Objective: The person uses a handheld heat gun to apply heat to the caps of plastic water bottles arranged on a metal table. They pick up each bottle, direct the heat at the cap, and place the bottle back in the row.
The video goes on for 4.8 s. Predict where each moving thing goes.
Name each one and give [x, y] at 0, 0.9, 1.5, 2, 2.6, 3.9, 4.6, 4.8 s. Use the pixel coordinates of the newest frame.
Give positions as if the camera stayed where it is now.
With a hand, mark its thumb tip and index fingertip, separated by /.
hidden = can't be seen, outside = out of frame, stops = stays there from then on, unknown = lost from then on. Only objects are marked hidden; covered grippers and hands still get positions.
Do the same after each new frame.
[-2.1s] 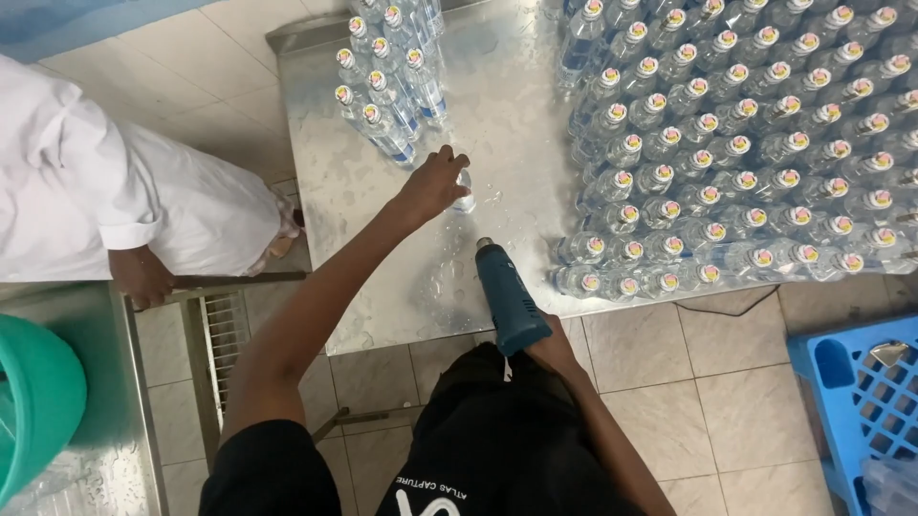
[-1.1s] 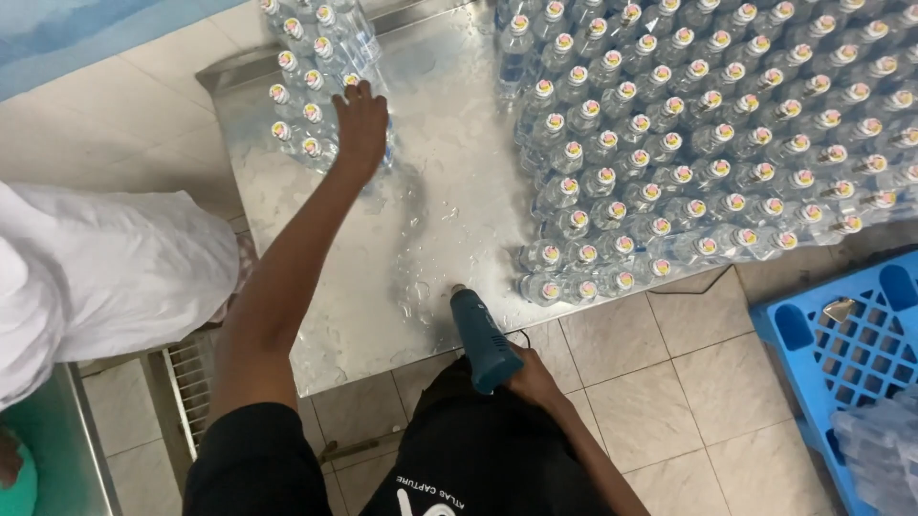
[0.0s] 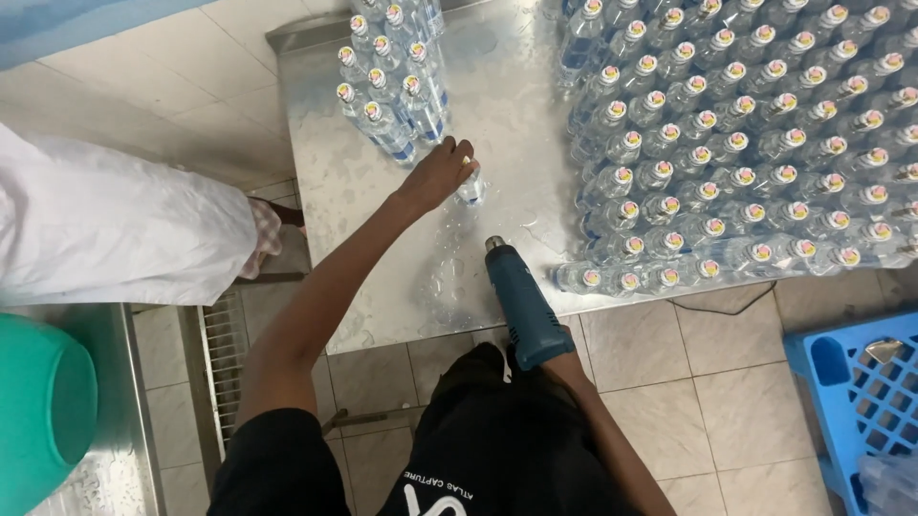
blue heat gun: [525, 304] [515, 296] [512, 301] [512, 311] [511, 340] [533, 303] [523, 305] [520, 306]
clear capped water bottle: [470, 181] [460, 177] [460, 175] [443, 167] [423, 142] stops
clear capped water bottle: [575, 278] [575, 278] [575, 278] [575, 278] [576, 276] [486, 197] [478, 200] [475, 198]
left hand: [475, 165]/[467, 158] [469, 172]/[467, 156] [460, 167]/[462, 156] [432, 153]/[437, 143] [573, 285]/[598, 262] [495, 186]/[485, 171] [474, 196]/[480, 181] [470, 196]/[480, 181]
right hand: [515, 344]/[523, 356] [512, 329]/[519, 338] [507, 335]/[518, 346] [511, 342]/[521, 351] [511, 360]/[519, 363] [528, 336]/[541, 352] [524, 337]/[530, 341] [522, 339]/[533, 341]

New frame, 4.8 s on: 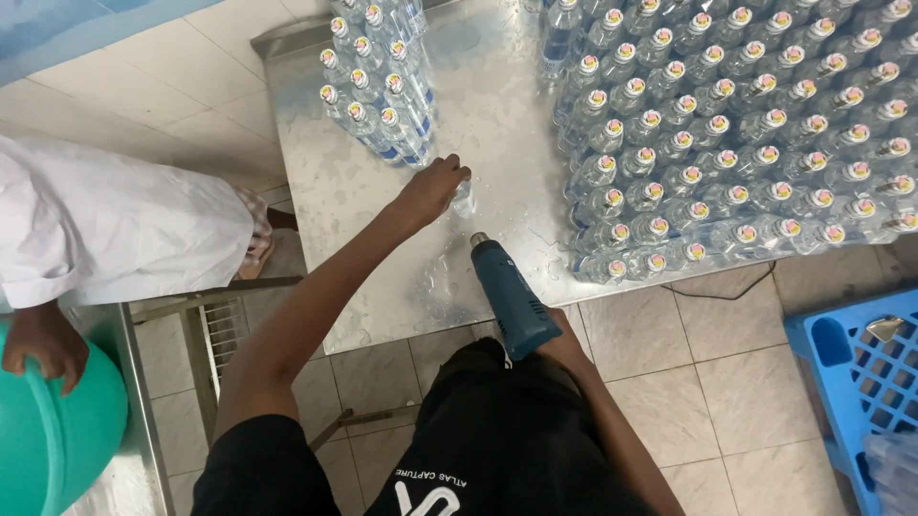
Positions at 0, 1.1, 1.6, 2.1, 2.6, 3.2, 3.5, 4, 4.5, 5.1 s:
blue heat gun: [511, 297] [532, 317] [519, 341] [569, 355] [587, 316] [570, 310] [569, 311] [562, 318] [558, 310] [559, 324]
clear capped water bottle: [462, 192] [387, 179] [384, 161] stops
clear capped water bottle: [598, 267] [598, 267] [598, 267] [582, 267] [478, 216] [479, 216] [479, 219] [472, 221] [469, 221] [414, 167]
left hand: [456, 191]/[465, 175] [379, 173]/[377, 157] [488, 184]/[491, 165] [582, 269]/[578, 253] [477, 201]/[463, 190] [469, 209]/[470, 193] [482, 208]/[467, 194] [469, 212]/[463, 194] [463, 208]/[470, 191] [406, 160]/[405, 142]
right hand: [514, 330]/[525, 331] [536, 343]/[531, 349] [527, 369]/[541, 382] [585, 381]/[597, 383] [608, 360]/[618, 372] [585, 352]/[586, 348] [586, 346]/[586, 345] [574, 350]/[585, 355] [570, 339]/[583, 347] [571, 349]/[580, 354]

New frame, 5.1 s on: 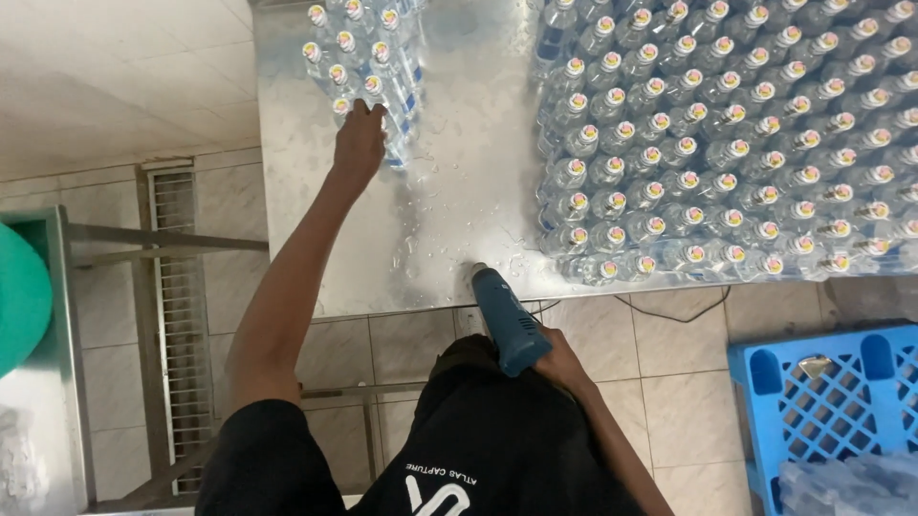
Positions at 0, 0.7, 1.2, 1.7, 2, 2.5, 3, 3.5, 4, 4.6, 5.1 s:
blue heat gun: [508, 320] [524, 333] [527, 310] [524, 308] [516, 308] [518, 303] [518, 301] [514, 314] [517, 328] [532, 324] [516, 301]
clear capped water bottle: [562, 178] [546, 176] [458, 200] [458, 196] [456, 200] [453, 203] [454, 202] [372, 171] stops
clear capped water bottle: [562, 209] [562, 209] [562, 209] [562, 209] [562, 209] [562, 209] [562, 209] [562, 209] [562, 209] [472, 203] [454, 202]
left hand: [381, 134]/[382, 115] [538, 184]/[555, 161] [461, 193]/[451, 176] [453, 191]/[455, 177] [457, 191]/[447, 176] [449, 191]/[453, 179] [443, 198]/[454, 182] [365, 158]/[358, 143] [544, 215]/[574, 199] [484, 196]/[474, 178] [454, 189]/[445, 173]
right hand: [514, 345]/[523, 351] [530, 361]/[538, 365] [530, 362]/[536, 361] [524, 345]/[529, 351] [521, 336]/[526, 345] [515, 336]/[523, 338] [521, 332]/[522, 332] [519, 344]/[525, 344] [525, 354]/[537, 359] [530, 360]/[537, 367] [517, 341]/[517, 331]

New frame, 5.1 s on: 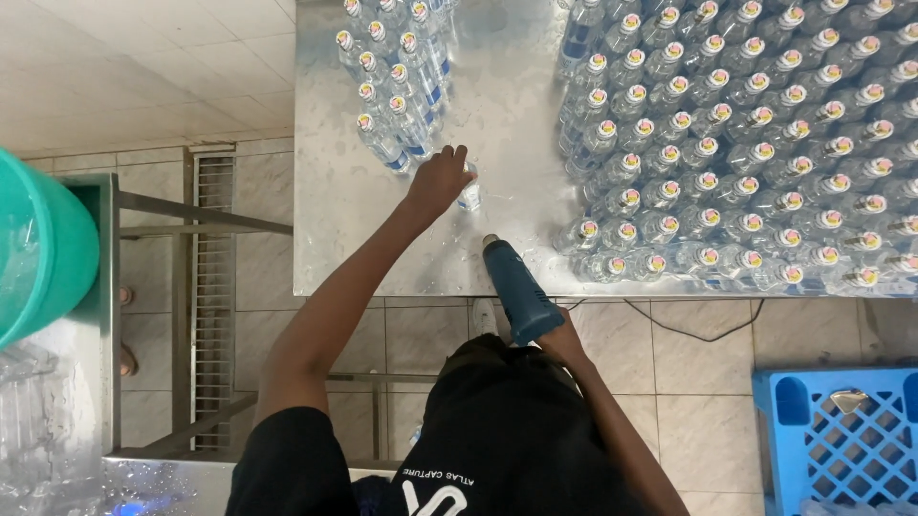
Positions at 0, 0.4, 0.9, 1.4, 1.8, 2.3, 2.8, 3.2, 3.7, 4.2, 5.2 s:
blue heat gun: [521, 291] [521, 293] [519, 294] [515, 289] [526, 307] [524, 325] [550, 310] [530, 293] [534, 292] [525, 290] [531, 311]
clear capped water bottle: [468, 189] [470, 185] [466, 184] [456, 185] [413, 163] stops
clear capped water bottle: [574, 234] [574, 234] [574, 234] [574, 234] [574, 234] [583, 236] [488, 190] [482, 186] [481, 185] [473, 184] [395, 188]
left hand: [469, 176]/[461, 161] [475, 179]/[464, 161] [465, 176]/[465, 162] [449, 176]/[455, 166] [402, 150]/[404, 142] [583, 243]/[608, 233] [498, 181]/[492, 161] [490, 175]/[478, 157] [485, 174]/[476, 158] [476, 175]/[472, 159] [375, 179]/[380, 161]
right hand: [518, 330]/[519, 321] [521, 329]/[530, 328] [519, 325]/[524, 328] [518, 317]/[524, 324] [526, 337]/[529, 331] [527, 353]/[536, 355] [534, 347]/[535, 349] [526, 326]/[527, 330] [538, 318]/[539, 325] [526, 318]/[528, 321] [534, 341]/[534, 339]

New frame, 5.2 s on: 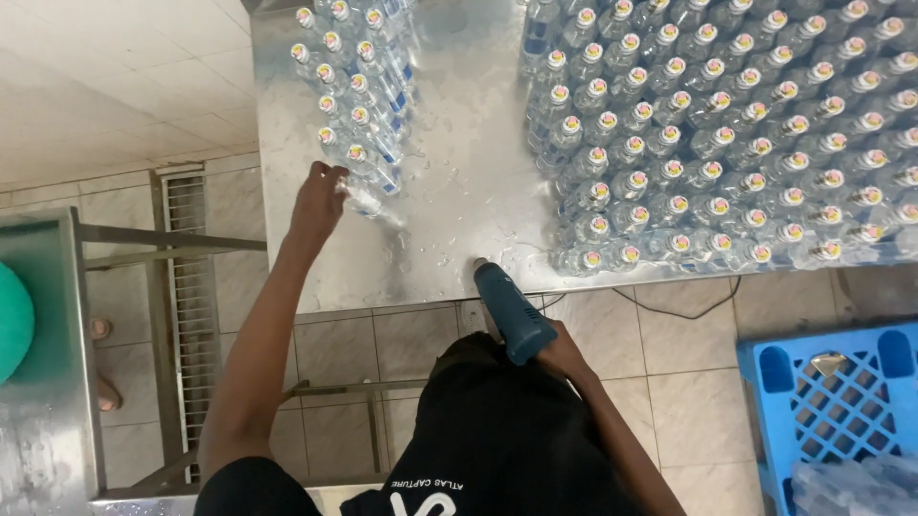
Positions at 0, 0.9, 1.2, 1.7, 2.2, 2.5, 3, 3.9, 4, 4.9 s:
blue heat gun: [512, 311] [530, 329] [535, 325] [519, 295] [520, 301] [517, 301] [518, 299] [516, 328] [516, 332] [542, 312]
clear capped water bottle: [558, 142] [564, 145] [507, 179] [460, 197] [462, 198] [457, 197] [444, 198] [379, 199] stops
clear capped water bottle: [575, 261] [575, 261] [575, 261] [575, 261] [575, 261] [575, 261] [575, 261] [575, 261] [575, 261] [468, 197]
left hand: [343, 192]/[346, 173] [556, 141]/[582, 130] [507, 169]/[501, 153] [463, 193]/[457, 172] [465, 194]/[459, 168] [448, 190]/[456, 180] [435, 194]/[445, 183] [415, 198]/[429, 176] [520, 230]/[526, 216] [454, 191]/[463, 177]
right hand: [517, 341]/[518, 338] [532, 359]/[538, 364] [533, 357]/[540, 363] [507, 336]/[513, 335] [517, 337]/[520, 332] [518, 337]/[521, 336] [519, 331]/[526, 336] [525, 355]/[530, 353] [525, 360]/[533, 360] [535, 356]/[537, 355]

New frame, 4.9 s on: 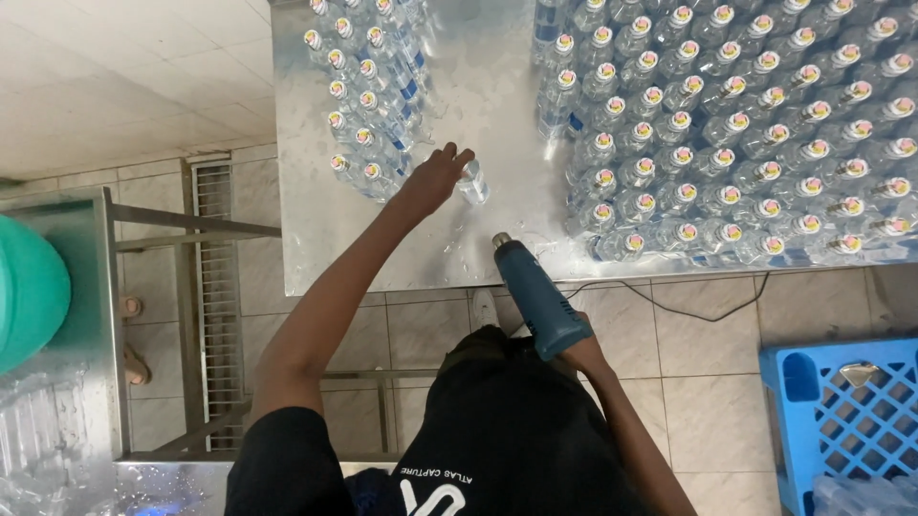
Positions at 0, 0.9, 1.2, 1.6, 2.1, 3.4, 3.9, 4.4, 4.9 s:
blue heat gun: [541, 298] [529, 287] [530, 290] [525, 288] [531, 293] [528, 310] [549, 281] [541, 279] [537, 281]
clear capped water bottle: [472, 182] [474, 183] [471, 178] [471, 174] [473, 183] [417, 113] stops
clear capped water bottle: [555, 102] [555, 102] [555, 102] [555, 102] [555, 102] [559, 100] [490, 154] [490, 161] [486, 162]
left hand: [457, 176]/[467, 162] [475, 176]/[467, 160] [470, 176]/[477, 165] [475, 172]/[477, 160] [478, 175]/[472, 159] [546, 92]/[572, 77] [507, 142]/[493, 140] [493, 158]/[496, 141] [481, 156]/[490, 147]
right hand: [531, 341]/[534, 342] [529, 321]/[531, 324] [528, 329]/[537, 329] [526, 322]/[529, 318] [529, 331]/[540, 337] [526, 339]/[532, 337] [526, 319]/[535, 330] [527, 314]/[533, 325] [534, 307]/[539, 319]

